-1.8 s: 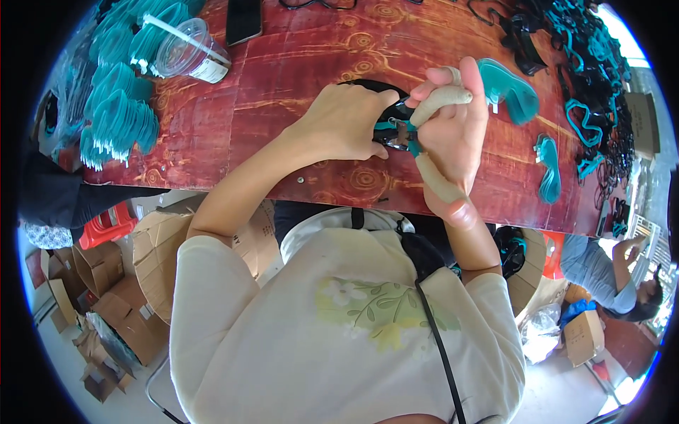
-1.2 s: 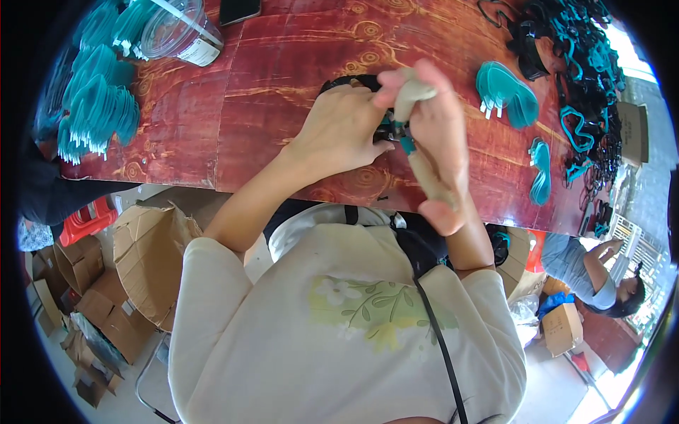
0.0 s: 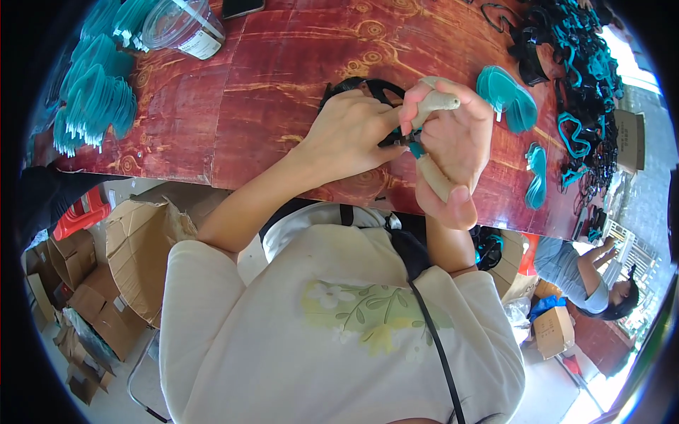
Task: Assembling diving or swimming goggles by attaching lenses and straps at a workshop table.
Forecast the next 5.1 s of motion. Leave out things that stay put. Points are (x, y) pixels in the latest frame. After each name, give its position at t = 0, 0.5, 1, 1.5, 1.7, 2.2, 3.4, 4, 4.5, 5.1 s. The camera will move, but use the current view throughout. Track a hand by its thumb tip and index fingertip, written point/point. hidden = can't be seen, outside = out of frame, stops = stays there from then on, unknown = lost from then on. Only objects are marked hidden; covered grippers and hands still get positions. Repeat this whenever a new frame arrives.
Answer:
black and teal diving mask: (371, 108) (395, 112) (396, 108) (424, 101) (439, 95) (457, 93) (454, 86) (451, 124) (462, 165) (452, 205)
pliers with taped handles: (415, 141) (482, 142) (464, 167) (479, 177) stops
left hand: (399, 149)/(393, 128) (399, 137)/(412, 94) (398, 75)/(411, 55) outside (402, 128)/outside (424, 141)/outside (438, 149)/outside (425, 179)/(415, 35) (437, 204)/(453, 59) (450, 185)/(456, 133)
right hand: (459, 207)/(443, 80) (570, 201)/(558, 109) (466, 147)/(485, 120) (489, 109)/(500, 83) (508, 113)/(508, 91) (523, 155)/(522, 109) (518, 166)/(510, 107) (490, 164)/(522, 118) (490, 187)/(515, 150) (487, 213)/(468, 212)

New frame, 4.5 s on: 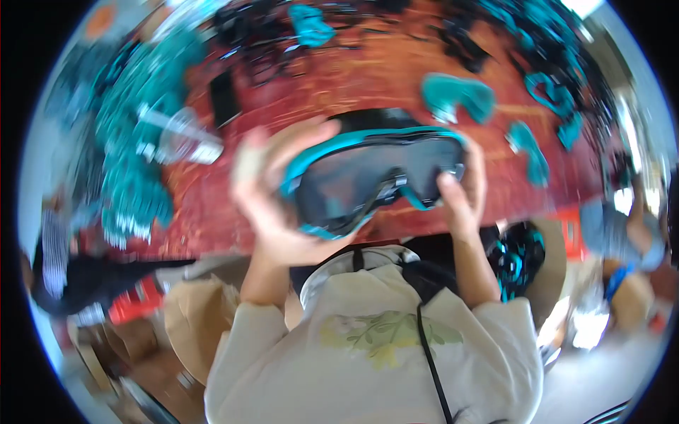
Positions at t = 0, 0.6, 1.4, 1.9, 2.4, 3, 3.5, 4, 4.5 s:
black and teal diving mask: (373, 173) (435, 213) (440, 178) (415, 176) (392, 180) (535, 178) (562, 285) hidden hidden
left hand: (372, 212)/(247, 133) (412, 195)/(403, 149) (381, 187)/(368, 162) (393, 196)/(389, 192) (373, 194)/(384, 175) (357, 218)/(358, 209) (344, 184)/(347, 192) (356, 169)/(353, 164) (346, 58)/(347, 64)
right hand: (433, 178)/(448, 134) (480, 206)/(462, 213) (489, 199)/(472, 205) (462, 195)/(458, 206) (438, 194)/(434, 209) (527, 192)/(520, 198) (545, 297)/(543, 290) (474, 293)/(469, 294) (549, 275)/(547, 280)

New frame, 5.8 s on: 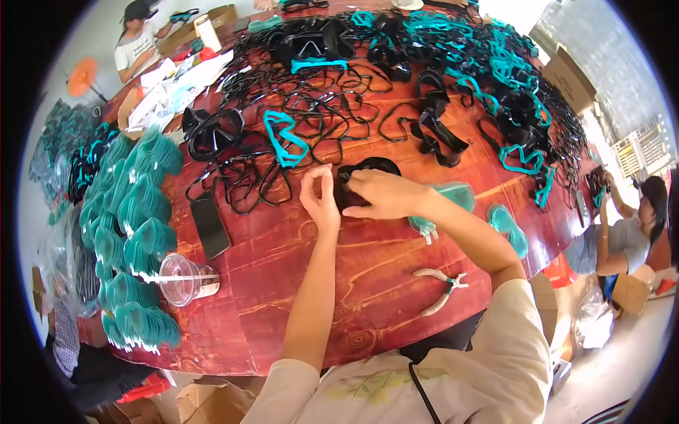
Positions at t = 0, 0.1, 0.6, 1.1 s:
black rubber mask skirt: (366, 182) (358, 189) (371, 200) (371, 200)
right hand: (349, 211)/(352, 188) (362, 205)/(363, 182) unknown

